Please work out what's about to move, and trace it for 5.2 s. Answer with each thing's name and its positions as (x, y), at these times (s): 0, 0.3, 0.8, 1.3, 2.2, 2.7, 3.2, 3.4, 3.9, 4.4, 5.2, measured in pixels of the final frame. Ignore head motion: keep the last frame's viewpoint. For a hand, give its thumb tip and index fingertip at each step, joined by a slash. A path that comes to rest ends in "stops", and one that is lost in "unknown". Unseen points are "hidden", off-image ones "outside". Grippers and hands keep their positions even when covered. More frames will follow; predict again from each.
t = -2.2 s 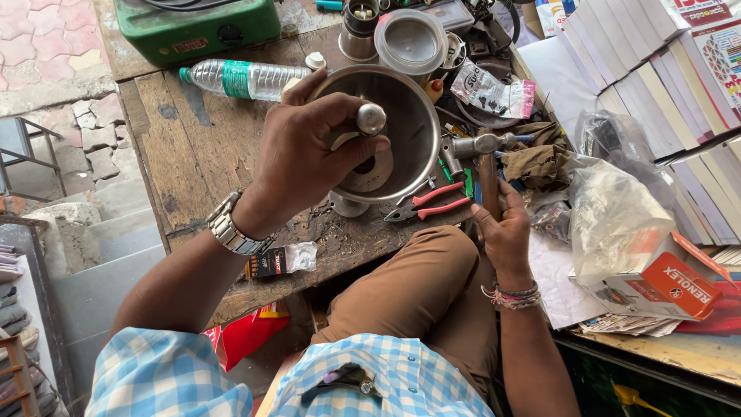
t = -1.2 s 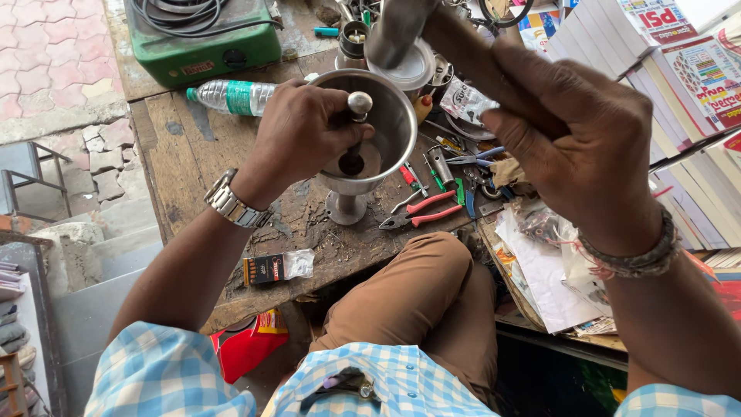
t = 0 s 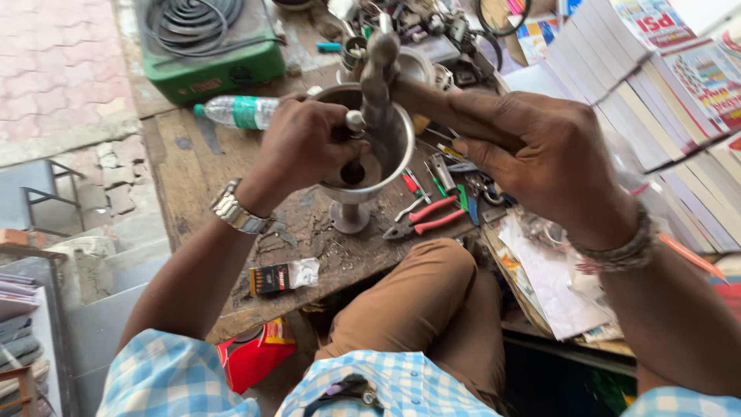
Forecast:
ball-peen hammer with wooden handle: (434, 107) (472, 143) (432, 209) (421, 207) (423, 211) (419, 208) (420, 211) (419, 210) (419, 210) (418, 209) (464, 169)
steel mixer jar with cream handle: (357, 141) (357, 141) (371, 166) (266, 121) (373, 140) (364, 151) stops
steel punch rod: (354, 130) (309, 101) (350, 237) (263, 208) (357, 208) (351, 117) (355, 143) (364, 149) (363, 158) (357, 148) (355, 141)
left hand: (364, 150)/(342, 145) (353, 123)/(340, 115) (342, 218)/(339, 222) (211, 149)/(239, 169) (354, 205)/(341, 196) (356, 149)/(349, 132) (362, 156)/(362, 141) (371, 161)/(368, 145) (370, 170)/(367, 152) (370, 163)/(357, 144) (365, 149)/(354, 137)
right hand: (463, 150)/(462, 101) (465, 191)/(483, 161) (423, 226)/(429, 212) (416, 229)/(421, 214) (416, 230)/(421, 217) (414, 230)/(419, 215) (414, 229)/(419, 214) (413, 230)/(418, 214) (413, 230)/(418, 216) (413, 231)/(418, 216) (460, 199)/(466, 178)

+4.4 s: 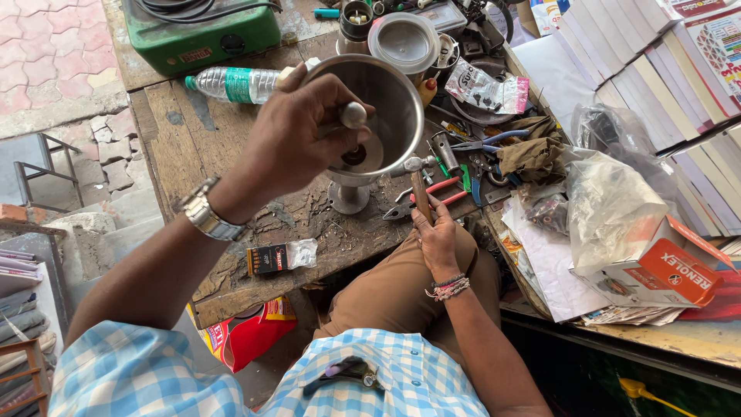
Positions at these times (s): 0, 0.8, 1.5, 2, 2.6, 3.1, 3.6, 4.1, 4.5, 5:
ball-peen hammer with wooden handle: (419, 189) (470, 145) (437, 59) (417, 99) (472, 175) (422, 192) (428, 185) stops
steel mixer jar with cream handle: (361, 118) (361, 118) (361, 118) (361, 118) (361, 118) (361, 118) (370, 136) (259, 161) (272, 171) (241, 183)
steel punch rod: (353, 120) (351, 113) (353, 112) (357, 121) (246, 197) (318, 205) (333, 198) stops
flanged metal pipe stand: (347, 195) (347, 195) (347, 195) (347, 195) (347, 195) (347, 195) (347, 195) (347, 195) (366, 181) (337, 138)
left hand: (367, 137)/(352, 117) (362, 123)/(350, 109) (359, 125)/(348, 110) (371, 128)/(352, 118) (248, 201)/(244, 192) (334, 232)/(337, 225) (377, 199)/(352, 152) (212, 191)/(271, 169) (229, 197)/(288, 185) (202, 217)/(242, 206)
right hand: (413, 212)/(419, 195) (465, 178)/(472, 156) (470, 115)/(474, 69) (461, 135)/(463, 105) (472, 198)/(481, 179) (435, 199)/(441, 192) (423, 216)/(422, 207) (420, 217)/(419, 206) (356, 203)/(369, 179) (332, 170)/(347, 148)

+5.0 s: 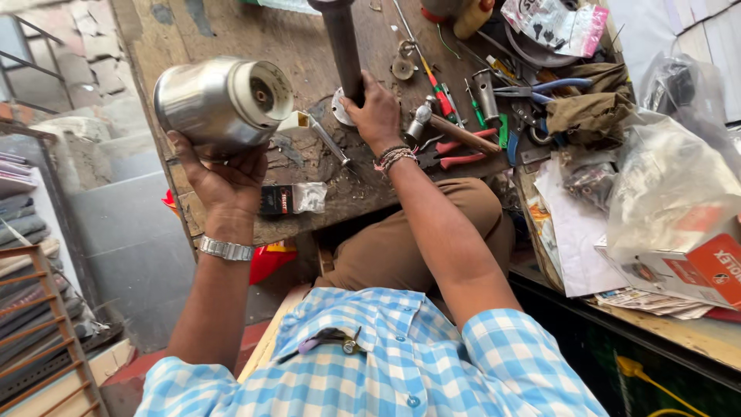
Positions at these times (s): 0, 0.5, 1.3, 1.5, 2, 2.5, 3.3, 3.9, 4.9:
steel mixer jar with cream handle: (222, 102) (291, 149) (381, 186) (366, 181) (340, 182) (362, 181) (365, 178) (374, 178) (401, 169)
flanged metal pipe stand: (344, 52) (355, 74) (374, 71) stops
blue-handled pliers: (540, 91) (540, 91) (540, 91) (540, 91) (512, 111) stops
T-handled metal reamer: hidden hidden hidden hidden hidden (507, 72) (514, 61) (544, 30) (439, 199)
left hand: (170, 140)/(224, 130) (281, 188)/(268, 182) (335, 162)/(366, 160) (320, 161)/(352, 160) (315, 161)/(343, 160) (321, 157)/(346, 157) (325, 152)/(347, 153) (327, 147)/(357, 150) (356, 122)/(387, 132)
right hand: (335, 96)/(356, 69) (339, 107)/(360, 74) (451, 148)/(445, 145) (523, 100)/(520, 88) (494, 109)/(503, 104) (522, 82)/(527, 89) (523, 89)/(539, 74) (538, 39)/(538, 39) (470, 235)/(475, 218)

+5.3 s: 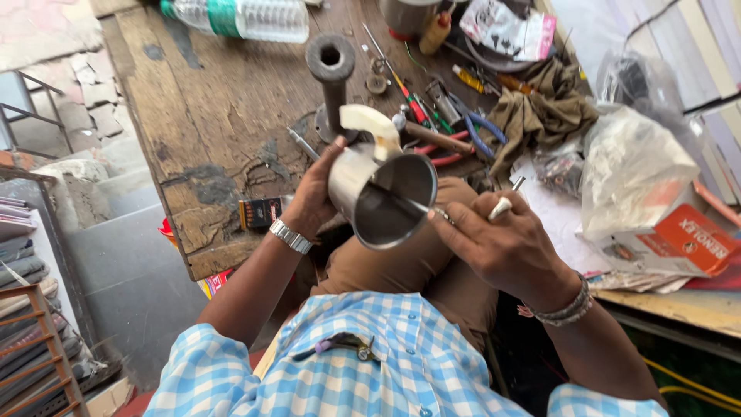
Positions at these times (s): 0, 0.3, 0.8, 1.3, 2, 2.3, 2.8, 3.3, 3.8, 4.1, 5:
steel mixer jar with cream handle: (382, 195) (409, 193) (430, 196) (435, 188) (409, 199) (398, 175) (367, 190) (360, 199) (317, 204) (324, 213) (339, 191)
T-handled metal reamer: (419, 206) hidden hidden hidden hidden hidden (379, 203) (382, 212) (493, 84) (472, 90) (480, 94)
mixer blade with shaft: (377, 66) (377, 66) (377, 66) (377, 66) (377, 66) (377, 66) (377, 66) (377, 66) (377, 66) (377, 66) (399, 41)
left hand: (339, 139)/(362, 147) (359, 173)/(363, 144) (323, 173)/(350, 140) (335, 179)/(351, 140) (351, 167)/(372, 184) (327, 156)/(350, 131) (300, 145)/(345, 136) (310, 147)/(339, 149) (281, 162)/(317, 162) (293, 173)/(315, 172) (296, 163)/(325, 162)
right hand: (457, 231)/(439, 215) (439, 209)/(434, 186) (467, 202)/(459, 191) (469, 198)/(460, 186) (445, 198)/(437, 183) (427, 195)/(426, 179) (388, 220)/(385, 192) (409, 239)/(390, 222) (515, 122)/(516, 115) (486, 115)/(481, 106) (396, 51)/(402, 45)

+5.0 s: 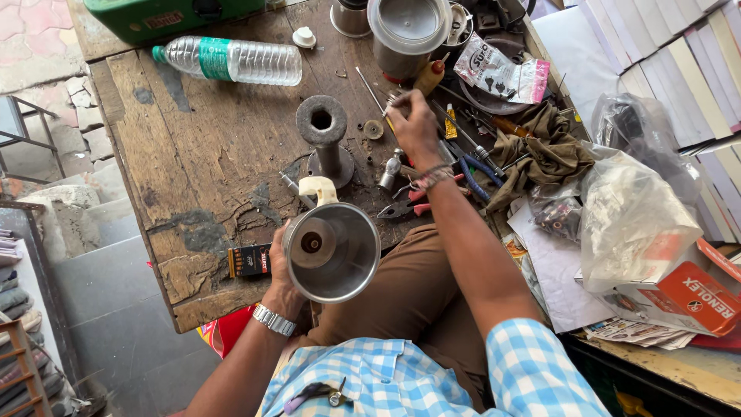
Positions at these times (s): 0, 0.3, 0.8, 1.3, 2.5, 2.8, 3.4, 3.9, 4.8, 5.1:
steel mixer jar with cream handle: (331, 250) (345, 241) (355, 234) (366, 237) (387, 228) (386, 233) (373, 230) (388, 223) (339, 248) (339, 272)
mixer blade with shaft: (391, 105) (410, 148) (405, 219) (363, 244) (370, 232) (366, 232) (361, 230) (395, 228) hidden hidden
left hand: (287, 222)/(316, 220) (297, 219)/(328, 215) (310, 214)/(341, 209) (318, 213)/(346, 211) (331, 198)/(366, 199) (333, 202)/(368, 206) (339, 199)/(379, 197) (318, 215)/(321, 201) (325, 222)/(345, 213) (330, 244)/(356, 239)
right hand: (389, 108)/(395, 102) (412, 155)/(420, 150) (407, 231)/(401, 195) (381, 237)/(369, 225) (396, 236)/(393, 235) (384, 247)/(384, 243) (445, 225)/(444, 206) (435, 218)/(403, 204) (394, 235)/(393, 197) (391, 247)/(381, 246)

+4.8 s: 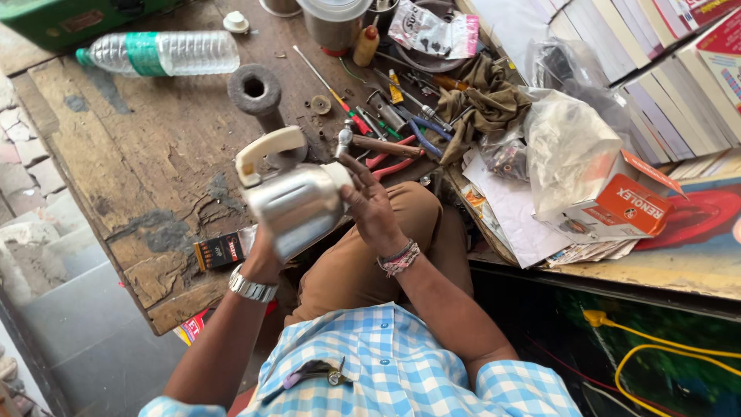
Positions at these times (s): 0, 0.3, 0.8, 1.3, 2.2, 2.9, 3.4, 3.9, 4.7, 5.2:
steel mixer jar with cream handle: (296, 208) (300, 231) (311, 226) (313, 220) (281, 224) (315, 198) (288, 199) stops
mixer blade with shaft: hidden hidden hidden hidden hidden (188, 187) (285, 166) (332, 166) (320, 167) (333, 161)
left hand: (283, 191)/(302, 181) (290, 210)/(315, 202) (301, 211)/(327, 199) (332, 216)/(337, 184) (267, 217)/(278, 199) (201, 190)/(182, 168) (284, 180)/(249, 143) (324, 189)/(325, 195) (313, 191)/(326, 201) (325, 185)/(332, 199)
right hand: (345, 187)/(341, 154) (346, 200)/(340, 205) (365, 223)/(373, 174) (327, 251)/(350, 168) (326, 233)/(347, 159) (322, 225)/(348, 168) (308, 209)/(311, 165) (338, 177)/(332, 167) (335, 187)/(337, 161) (341, 174)/(344, 152)

